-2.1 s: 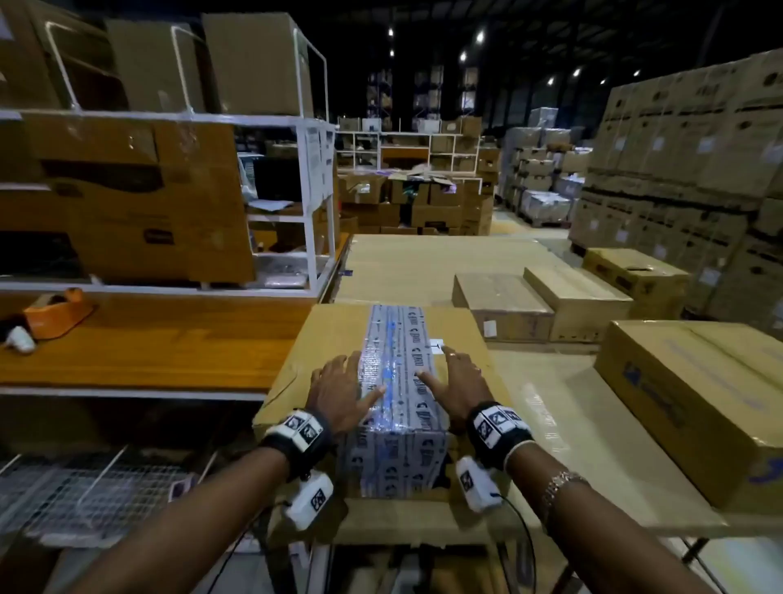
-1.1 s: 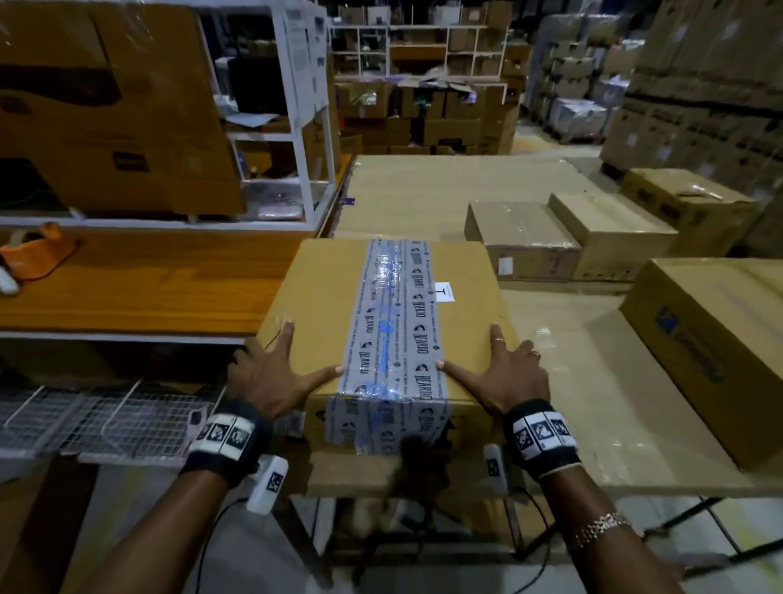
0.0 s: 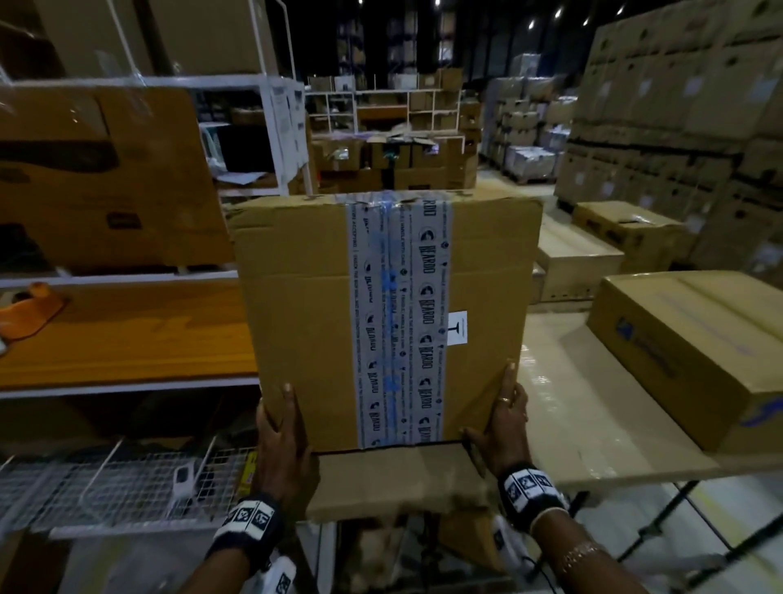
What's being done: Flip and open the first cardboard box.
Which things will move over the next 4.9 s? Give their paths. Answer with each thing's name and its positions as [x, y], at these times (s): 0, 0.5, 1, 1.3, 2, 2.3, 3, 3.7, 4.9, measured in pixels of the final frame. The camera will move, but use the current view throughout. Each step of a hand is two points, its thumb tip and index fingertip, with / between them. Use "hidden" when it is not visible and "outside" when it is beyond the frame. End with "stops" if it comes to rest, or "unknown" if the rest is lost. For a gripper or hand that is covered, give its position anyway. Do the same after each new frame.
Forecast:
cardboard box with printed white tape: [389, 321] [386, 336] [379, 332] [378, 312] [389, 420] [385, 411] [380, 386] [384, 386] [407, 369]
left hand: [313, 452]/[288, 386] [269, 234]/[228, 191] [268, 228]/[256, 215] [258, 258]/[246, 221] [273, 503]/[267, 434] [280, 535]/[286, 468] [298, 435]/[305, 396] [451, 326]/[468, 300] [486, 333]/[491, 328]
right hand: [460, 432]/[514, 364] [481, 225]/[520, 197] [483, 220]/[525, 203] [500, 253]/[545, 209] [493, 487]/[579, 395] [498, 477]/[537, 414] [382, 453]/[388, 427] [477, 355]/[490, 314] [494, 350]/[502, 355]

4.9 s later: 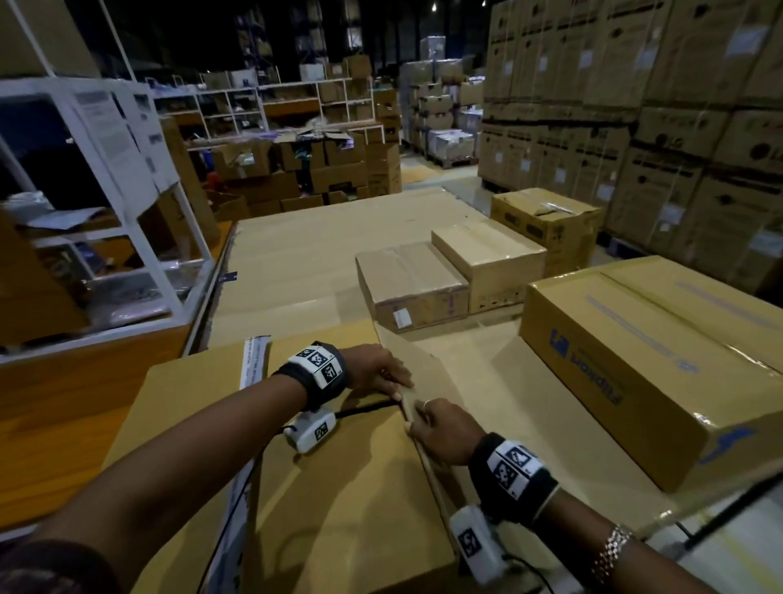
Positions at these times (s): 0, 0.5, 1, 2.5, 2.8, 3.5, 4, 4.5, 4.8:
cardboard box with printed white tape: [300, 472] [287, 497] [247, 546] outside [205, 556] [242, 493] [242, 495] [209, 530] [195, 552]
left hand: [399, 397]/[407, 382] [392, 409]/[403, 384] outside/[249, 537] outside outside [56, 559]/[54, 521] [56, 561]/[58, 516] outside/[105, 514] [95, 575]/[81, 472]
right hand: [408, 424]/[421, 425] [401, 455]/[409, 430] [299, 586]/[288, 506] [20, 515]/outside [80, 548]/[93, 526] [125, 457]/[127, 448] [118, 459]/[109, 449] [216, 499]/[240, 447] [194, 494]/[227, 434]

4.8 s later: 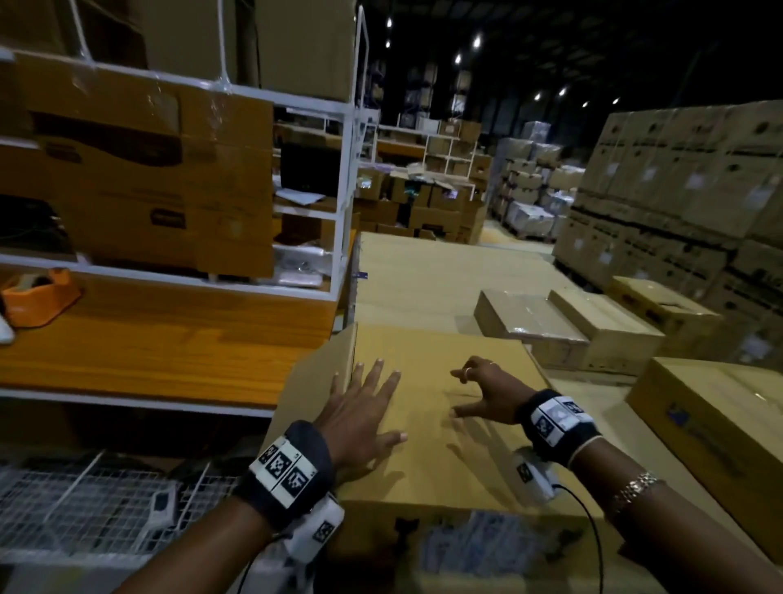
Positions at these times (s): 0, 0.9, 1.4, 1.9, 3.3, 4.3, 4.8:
cardboard box with printed white tape: [453, 447] [509, 478] [562, 562] [501, 533] [462, 467] [444, 452] [443, 409]
left hand: [406, 433]/[398, 368] [472, 410]/[460, 335] [516, 541]/[495, 515] outside [421, 514]/[399, 513] [446, 419]/[422, 427] [439, 372]/[427, 322]
right hand: [449, 410]/[456, 382] [516, 405]/[507, 346] [623, 545]/[603, 522] outside [569, 519]/[562, 518] [454, 414]/[472, 422] [458, 363]/[455, 335]

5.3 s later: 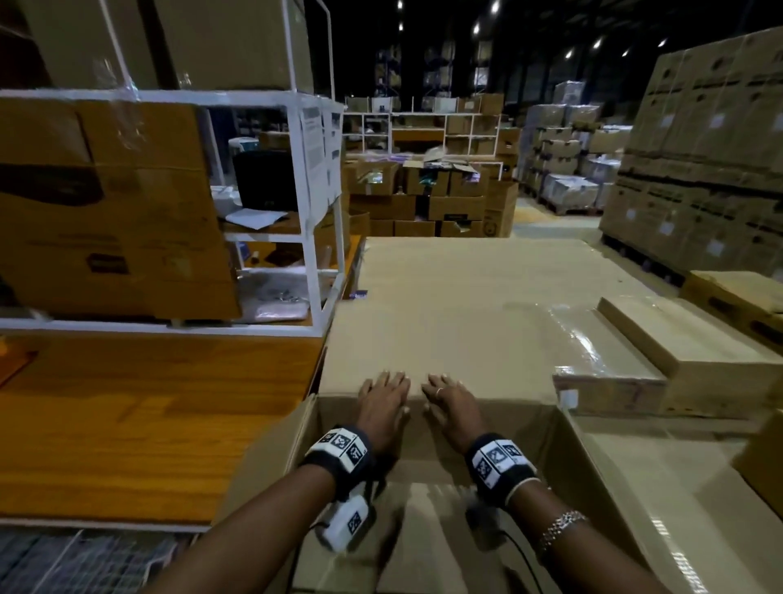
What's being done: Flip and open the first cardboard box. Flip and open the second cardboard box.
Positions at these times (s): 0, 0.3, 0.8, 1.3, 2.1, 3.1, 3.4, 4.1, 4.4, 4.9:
cardboard box with printed white tape: [434, 490] [435, 517] [435, 526] [435, 552] outside outside outside stops
cardboard box with blue Flipkart logo: [766, 459] [766, 459] [766, 459] [766, 459] [766, 459] [766, 459] [766, 459] [766, 459] outside outside
left hand: [405, 403]/[409, 374] [400, 405]/[411, 393] [377, 399]/[381, 390] [393, 403]/[387, 376] outside outside unknown
right hand: [429, 404]/[421, 383] [429, 405]/[420, 399] [482, 402]/[482, 396] [473, 417]/[474, 364] outside outside unknown

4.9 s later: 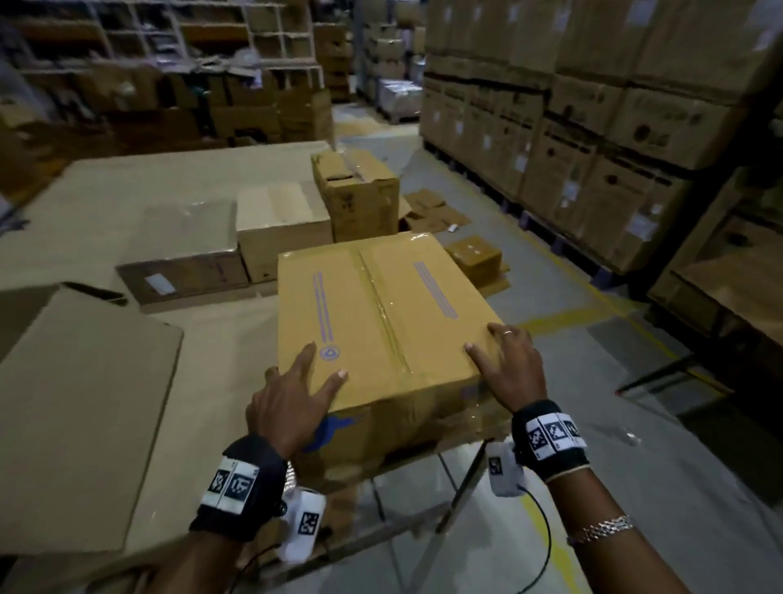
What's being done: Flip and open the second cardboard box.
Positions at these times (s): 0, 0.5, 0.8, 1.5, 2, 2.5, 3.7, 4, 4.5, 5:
cardboard box with blue Flipkart logo: [385, 349] [342, 335] [345, 336] [361, 307] [354, 284] [354, 290] [359, 291] [363, 323] [359, 359] [359, 365]
left hand: [344, 371]/[313, 342] [294, 364]/[257, 329] [294, 377]/[253, 337] [299, 497]/[225, 454] [293, 451]/[230, 427] [269, 397]/[212, 366] [258, 394]/[209, 334] [239, 526]/[230, 516] [274, 538]/[277, 533] [315, 513]/[315, 509]
right hand: [469, 346]/[491, 330] [408, 348]/[432, 315] [410, 354]/[433, 312] [438, 454]/[487, 385] [411, 419]/[452, 367] [420, 369]/[450, 335] [448, 346]/[485, 287] [494, 453]/[495, 442] [452, 474]/[440, 458] [427, 488]/[417, 468]

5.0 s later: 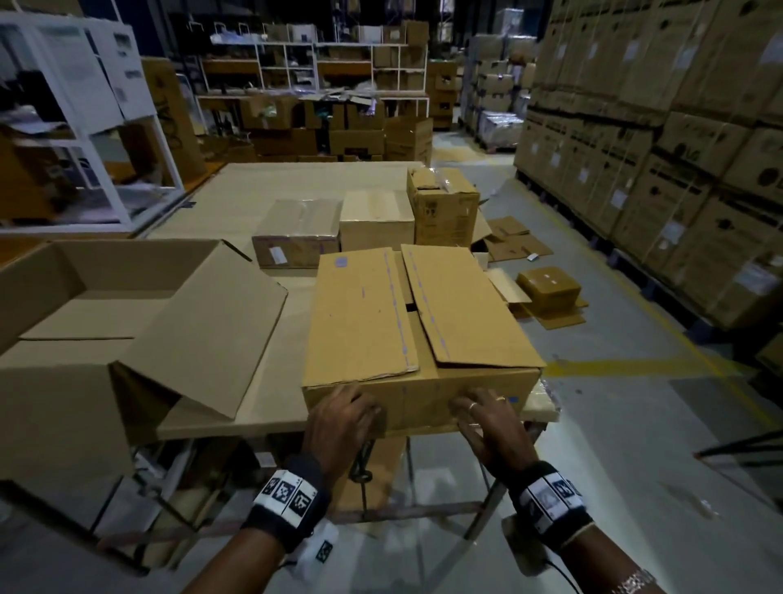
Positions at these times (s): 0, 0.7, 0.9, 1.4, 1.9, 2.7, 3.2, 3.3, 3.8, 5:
cardboard box with blue Flipkart logo: [418, 337] [418, 338] [422, 334] [414, 335] [418, 330] [420, 332] [417, 317] [413, 314] [369, 290] [378, 321]
left hand: [372, 413]/[373, 410] [450, 291]/[468, 285] [484, 292]/[507, 285] [499, 300]/[509, 306] [486, 281]/[496, 283] [464, 266]/[473, 261] [390, 324]/[395, 311] [382, 345]/[382, 322] [300, 328]/[268, 260] [307, 317]/[298, 315]
right hand: [459, 425]/[454, 406] [487, 328]/[501, 294] [515, 329]/[527, 304] [529, 343]/[522, 351] [510, 293]/[513, 297] [487, 297]/[496, 294] [415, 362]/[417, 373] [412, 361]/[410, 370] [320, 303]/[292, 265] [321, 306]/[314, 291]

